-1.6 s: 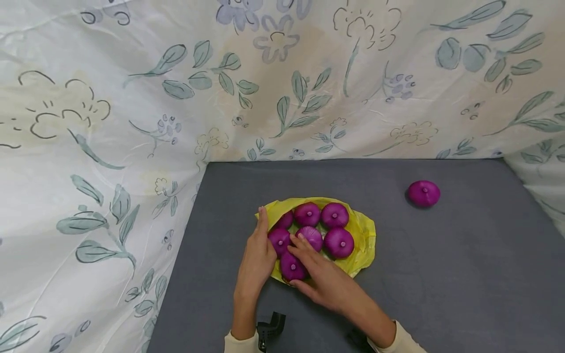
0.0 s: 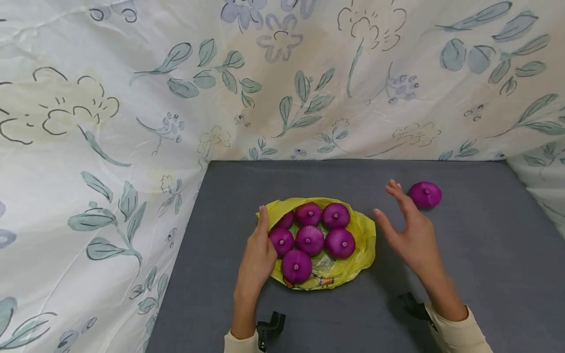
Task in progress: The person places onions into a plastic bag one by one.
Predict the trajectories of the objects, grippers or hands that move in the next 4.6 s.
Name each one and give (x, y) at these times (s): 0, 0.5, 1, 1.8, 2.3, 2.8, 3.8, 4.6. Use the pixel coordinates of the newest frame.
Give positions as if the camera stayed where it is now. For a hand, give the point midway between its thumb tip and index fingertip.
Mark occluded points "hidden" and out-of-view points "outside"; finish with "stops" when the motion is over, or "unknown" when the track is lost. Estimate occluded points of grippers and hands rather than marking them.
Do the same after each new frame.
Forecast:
purple onion: (426, 195) (426, 195) (426, 195) (426, 195) (424, 192) (424, 194) (413, 196) (393, 204)
right hand: (384, 201) (423, 188) (438, 185) (429, 190) (428, 193) (427, 194) (416, 200) (399, 211)

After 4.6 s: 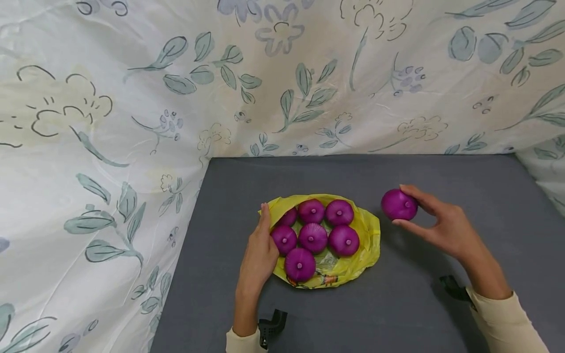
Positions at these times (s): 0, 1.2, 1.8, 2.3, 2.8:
purple onion: (399, 205) (364, 237) (344, 254) (338, 260) (333, 267)
right hand: (404, 210) (371, 245) (349, 262) (340, 264) (335, 272)

